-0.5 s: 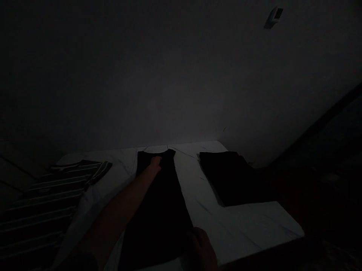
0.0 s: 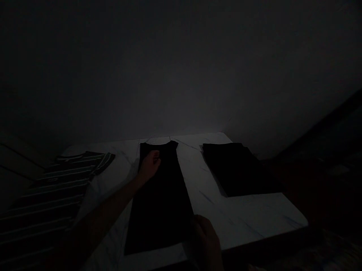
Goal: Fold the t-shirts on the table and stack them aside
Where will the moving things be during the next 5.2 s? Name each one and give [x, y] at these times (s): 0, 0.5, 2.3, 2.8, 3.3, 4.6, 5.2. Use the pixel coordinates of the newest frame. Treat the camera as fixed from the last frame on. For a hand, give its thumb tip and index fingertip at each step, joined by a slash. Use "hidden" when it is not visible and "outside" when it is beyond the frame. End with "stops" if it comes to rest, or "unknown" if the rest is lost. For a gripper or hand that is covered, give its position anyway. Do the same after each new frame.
left hand: [159, 161]/[160, 154] [178, 178]/[174, 182] [175, 144]/[176, 145] [177, 142]/[177, 140] [176, 162]/[179, 160] [171, 164]/[172, 165] [171, 167]/[172, 169]

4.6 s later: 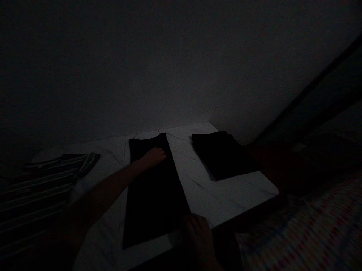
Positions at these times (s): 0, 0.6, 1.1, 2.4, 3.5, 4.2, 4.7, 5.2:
black t-shirt: [153, 186] [153, 186] [153, 183] [157, 188] [155, 191] [153, 175] stops
left hand: [162, 158]/[163, 159] [162, 161]/[163, 163] [135, 187]/[135, 183] [128, 253]/[132, 249] [143, 207]/[144, 188] [151, 144]/[148, 146] [151, 142]/[151, 144] [145, 143]/[145, 145]
right hand: [187, 226]/[180, 219] [183, 228]/[176, 220] [188, 206]/[189, 209] [194, 218]/[193, 211] [152, 243]/[152, 244] [168, 139]/[164, 139] [160, 139]/[159, 140] [160, 138]/[160, 138]

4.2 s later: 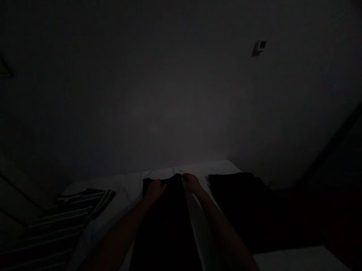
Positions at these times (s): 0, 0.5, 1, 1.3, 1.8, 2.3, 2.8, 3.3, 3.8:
black t-shirt: [166, 224] [164, 221] [166, 222] [167, 224] [166, 223] [161, 226] [161, 226] [160, 244] [159, 238]
left hand: [166, 184]/[162, 185] [165, 182]/[166, 183] [160, 183]/[160, 184] [159, 189]/[159, 184] [169, 193]/[168, 184] [158, 195]/[156, 186] [156, 192]/[154, 184] [167, 254]/[172, 236] outside
right hand: [184, 179]/[180, 179] [175, 177]/[174, 178] [175, 177]/[175, 177] [173, 179]/[175, 178] [176, 174]/[175, 176] [165, 186]/[166, 181] [161, 189]/[164, 178] [196, 269]/[191, 261] outside

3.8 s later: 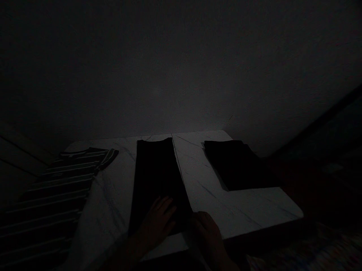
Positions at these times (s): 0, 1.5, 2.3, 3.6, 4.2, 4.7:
left hand: [172, 222]/[177, 209] [176, 148]/[174, 142] [157, 232]/[156, 226] [138, 240]/[147, 232] [136, 240]/[140, 235] [130, 238]/[135, 235]

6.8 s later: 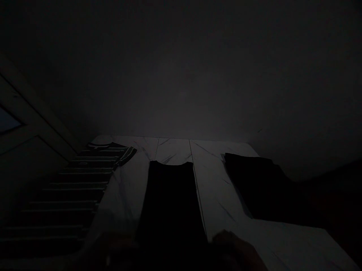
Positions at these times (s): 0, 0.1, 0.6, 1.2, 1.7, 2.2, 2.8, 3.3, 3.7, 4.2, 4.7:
black t-shirt: [171, 207] [172, 204] [172, 190] stops
left hand: [131, 240]/[141, 228] [142, 199]/[146, 193] [156, 164]/[154, 167] [156, 165]/[153, 167] [151, 163]/[152, 158] [165, 179]/[164, 168] [156, 180]/[155, 168] [165, 201]/[169, 185] [183, 192]/[187, 177] [193, 173]/[194, 164] [167, 228]/[173, 208]
right hand: [217, 232]/[208, 216] [207, 200]/[201, 190] [189, 165]/[190, 161] [190, 160]/[189, 158] [192, 159]/[189, 155] [177, 176]/[178, 164] [186, 177]/[187, 165] [186, 210]/[184, 192] [198, 210]/[199, 198] [203, 206]/[200, 202] [202, 209]/[202, 207]

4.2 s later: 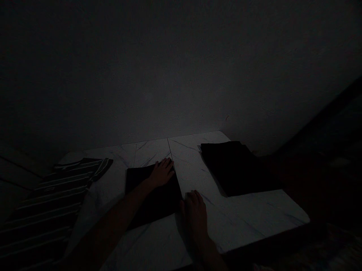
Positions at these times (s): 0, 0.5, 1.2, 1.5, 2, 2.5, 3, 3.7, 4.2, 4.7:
left hand: [173, 172]/[173, 163] [151, 234]/[154, 212] [147, 234]/[145, 213] [148, 230]/[147, 212] [148, 227]/[149, 213] [146, 178]/[144, 169] [147, 180]/[147, 170] [142, 205]/[143, 190] unknown
right hand: [183, 200]/[181, 197] [183, 204]/[184, 202] [131, 172]/[129, 170] [129, 171]/[129, 174] [127, 171]/[127, 171] [161, 175]/[161, 165] [160, 178]/[160, 165] [166, 202]/[164, 184] [177, 196]/[179, 195] [170, 188]/[173, 188]

